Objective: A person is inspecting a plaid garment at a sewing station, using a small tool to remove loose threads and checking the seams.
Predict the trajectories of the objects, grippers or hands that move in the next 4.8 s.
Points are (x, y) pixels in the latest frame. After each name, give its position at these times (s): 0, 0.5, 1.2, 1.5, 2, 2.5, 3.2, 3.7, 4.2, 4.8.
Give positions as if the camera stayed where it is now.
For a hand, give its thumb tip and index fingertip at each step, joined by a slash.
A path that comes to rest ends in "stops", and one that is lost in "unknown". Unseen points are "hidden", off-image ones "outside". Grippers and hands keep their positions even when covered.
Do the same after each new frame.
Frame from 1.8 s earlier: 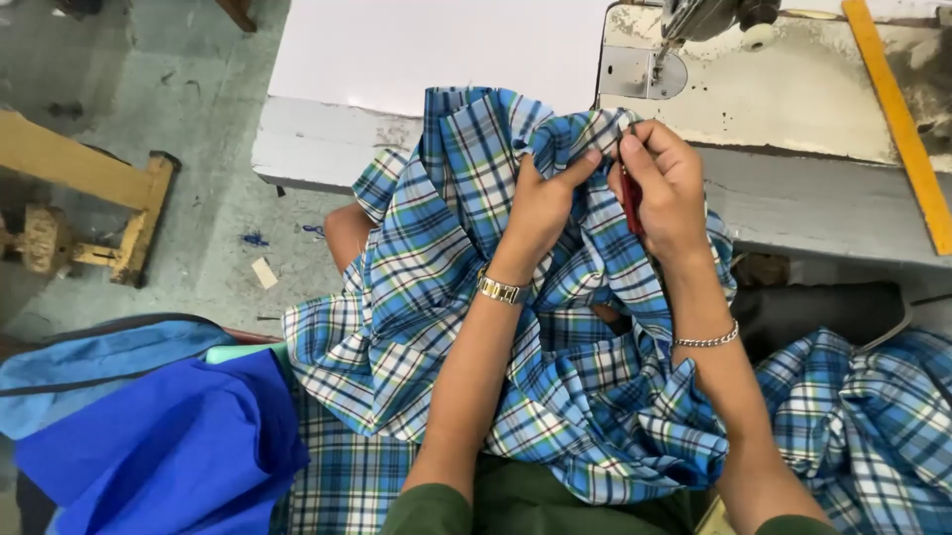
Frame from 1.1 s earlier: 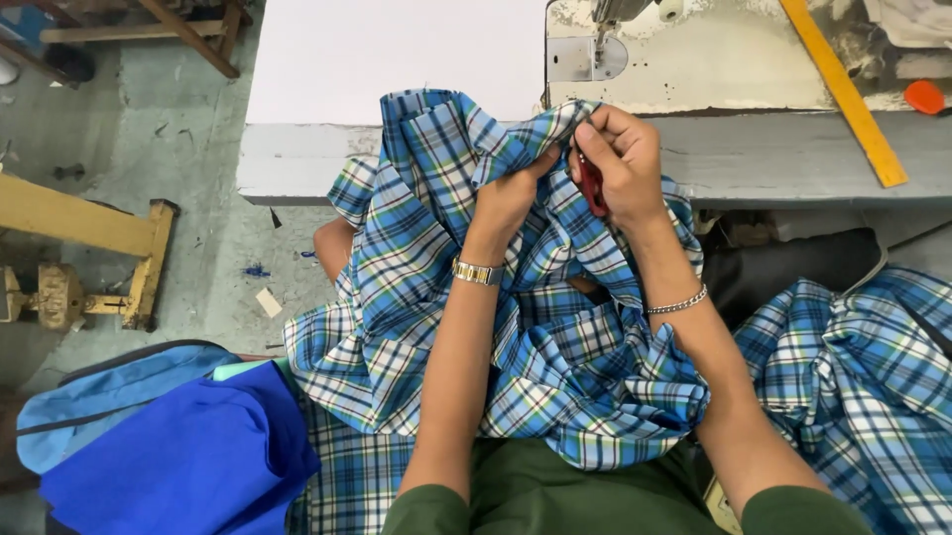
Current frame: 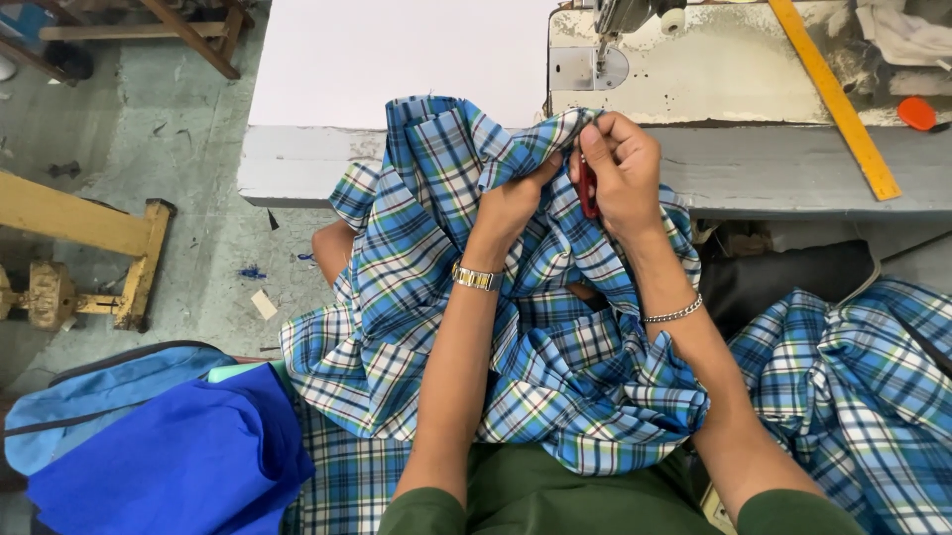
blue plaid garment: (513, 294) (512, 295) (515, 301) (515, 302) (502, 314) (497, 334) (510, 368) (481, 354) (519, 306) (508, 301)
red-handled thread snips: (585, 184) (587, 184) (597, 167) (601, 159) (608, 148) (650, 204) (628, 342) (654, 328) (694, 276) (578, 195)
left hand: (560, 161)/(538, 132) (557, 158)/(545, 132) (562, 170)/(541, 133) (558, 168)/(541, 136) (589, 224)/(533, 256) (491, 282)/(455, 238) (527, 287)/(506, 298) (453, 307)/(465, 248) (554, 207)/(536, 229) (508, 205)/(487, 142)
right hand: (587, 122)/(580, 145) (578, 134)/(571, 152) (579, 133)/(568, 159) (581, 134)/(572, 159) (572, 145)/(581, 162) (592, 204)/(611, 219) (565, 321)/(596, 351) (595, 309)/(615, 342) (719, 246)/(643, 270) (561, 149)/(558, 174)

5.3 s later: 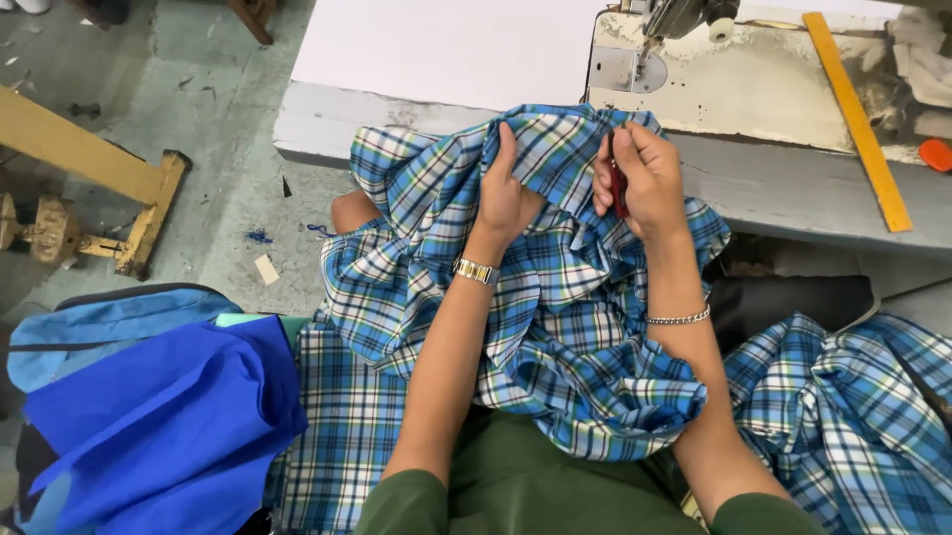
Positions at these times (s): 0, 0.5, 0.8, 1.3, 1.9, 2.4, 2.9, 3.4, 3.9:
red-handled thread snips: (617, 181) (621, 186) (621, 172) (624, 145) (622, 145) (613, 138) (617, 143) (620, 137) (642, 166)
left hand: (504, 128)/(564, 119) (500, 135)/(545, 128) (535, 117)/(554, 108) (540, 109)/(554, 108) (550, 111)/(553, 108) (556, 111)/(550, 112) (562, 106)/(550, 109) (550, 116)/(573, 108) (594, 69)/(603, 24)
right hand: (623, 126)/(601, 156) (617, 133)/(600, 166) (638, 125)/(605, 158) (602, 128)/(601, 98) (608, 127)/(627, 123) (608, 134)/(620, 131) (610, 136)/(622, 133) (602, 135)/(625, 133) (621, 162)/(608, 171)

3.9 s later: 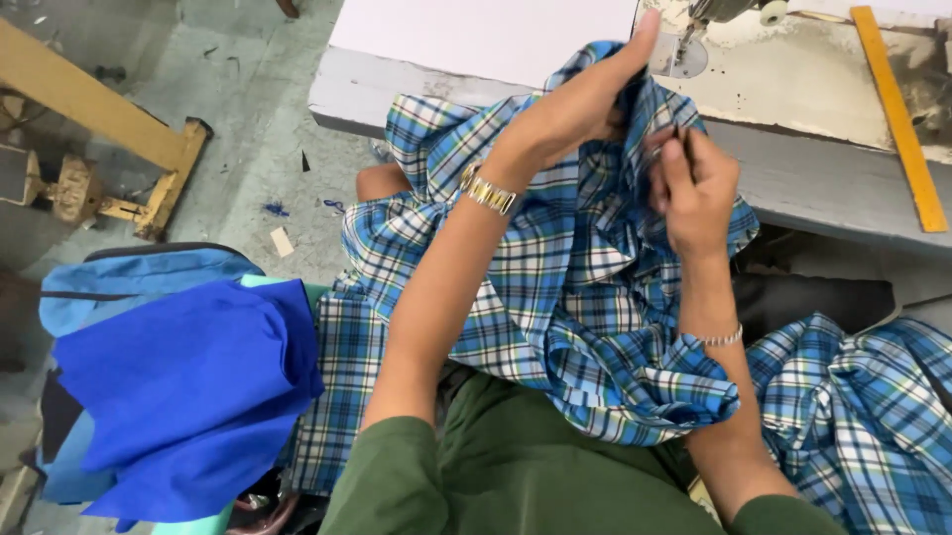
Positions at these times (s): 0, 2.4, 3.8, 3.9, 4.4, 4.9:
blue plaid garment: (543, 260) (546, 210) stops
red-handled thread snips: (683, 149) (829, 196) (672, 147) stops
left hand: (654, 39)/outside (656, 77)/(659, 18) (646, 140)/(642, 148) (644, 138)/(646, 146) (643, 129)/(640, 145) (639, 130)/(636, 146)
right hand: (663, 142)/(646, 152) (778, 170)/(784, 192) (642, 149)/(648, 156) stops

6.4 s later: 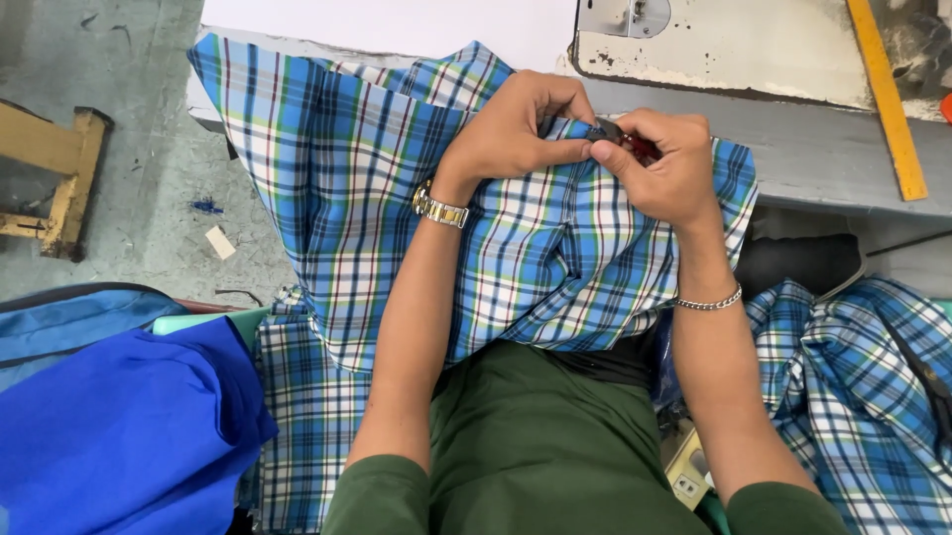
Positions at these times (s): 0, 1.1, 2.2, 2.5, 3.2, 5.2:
blue plaid garment: (498, 235) (497, 235) (496, 238) (496, 238) (498, 254) (439, 359)
red-handled thread snips: (628, 141) (626, 144) (625, 147) (654, 123) (794, 120) hidden
left hand: (603, 146)/(585, 143) (601, 145)/(583, 147) (599, 150)/(591, 148) (601, 149)/(588, 151) (581, 163)/(565, 187) outside
right hand: (591, 144)/(603, 152) (590, 142)/(603, 160) (597, 146)/(606, 163) (646, 122)/(630, 139) (796, 123)/(757, 144) (514, 311)/(511, 275)

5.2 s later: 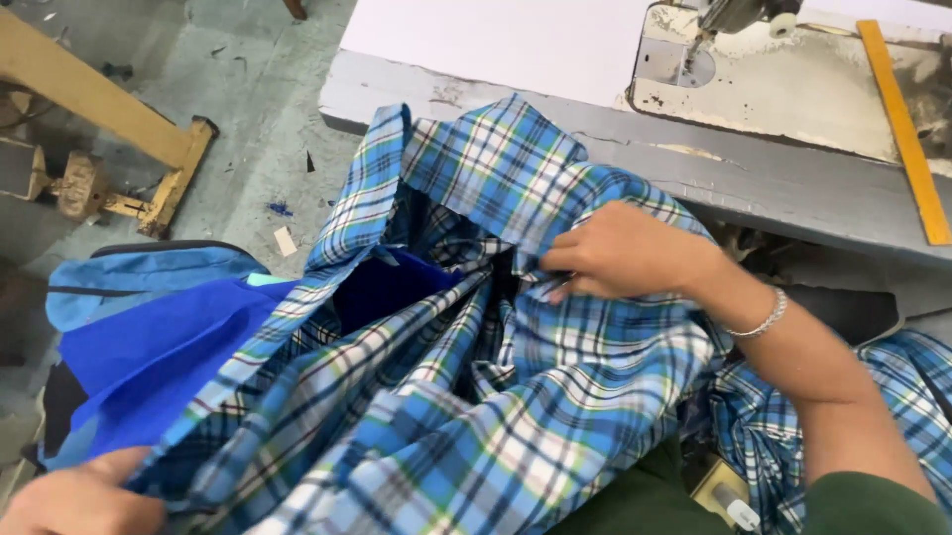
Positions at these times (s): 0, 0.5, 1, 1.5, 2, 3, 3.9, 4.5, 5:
blue plaid garment: (476, 349) (575, 307) (622, 276) (629, 280) (605, 262) (581, 263) (586, 281) stops
red-handled thread snips: hidden hidden outside (948, 233) (727, 191) hidden (708, 148) (695, 155) (706, 144)
left hand: (131, 481)/(148, 470) (179, 232)/(171, 275) (492, 89)/(491, 81) (775, 212)/(771, 189) (664, 126)/(628, 152) (692, 142)/(649, 152) (669, 142)/(683, 138) (669, 142)/(682, 137) (672, 136)/(673, 129)

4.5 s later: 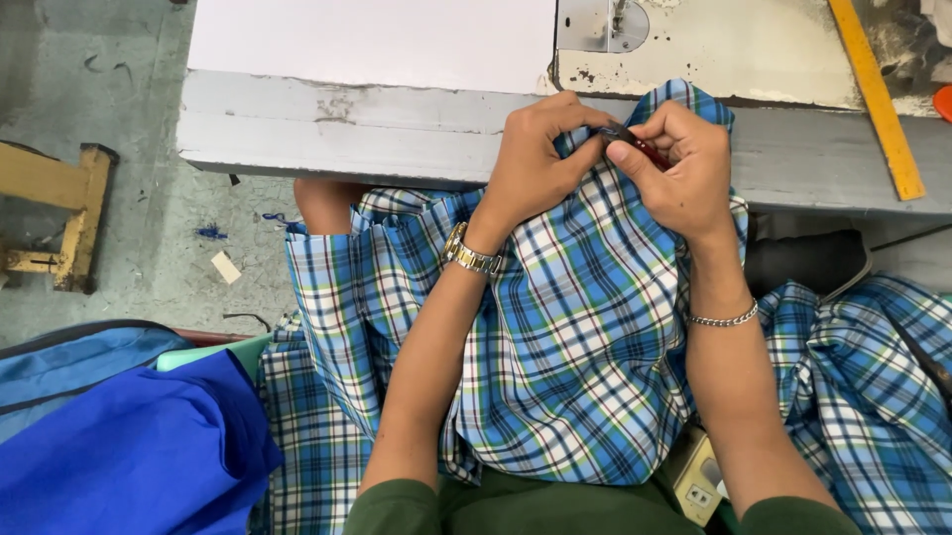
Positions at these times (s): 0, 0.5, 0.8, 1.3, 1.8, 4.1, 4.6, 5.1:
blue plaid garment: (535, 312) (534, 311) (534, 312) (535, 310) (536, 313) (501, 274) (489, 366) (474, 303)
red-handled thread snips: (637, 144) (647, 130) (644, 145) (642, 148) (645, 152) hidden hidden (886, 182)
left hand: (605, 135)/(618, 127) (606, 131)/(607, 119) (606, 131)/(610, 130) (610, 140)/(621, 141) (612, 140)/(620, 144) (416, 169)/(384, 196) (430, 322)/(449, 288) (570, 463)/(576, 396)
right hand: (612, 140)/(636, 154) (632, 135)/(647, 138) (612, 147)/(641, 149) (611, 147)/(638, 153) (618, 145)/(644, 159) (850, 150)/(881, 178) unknown

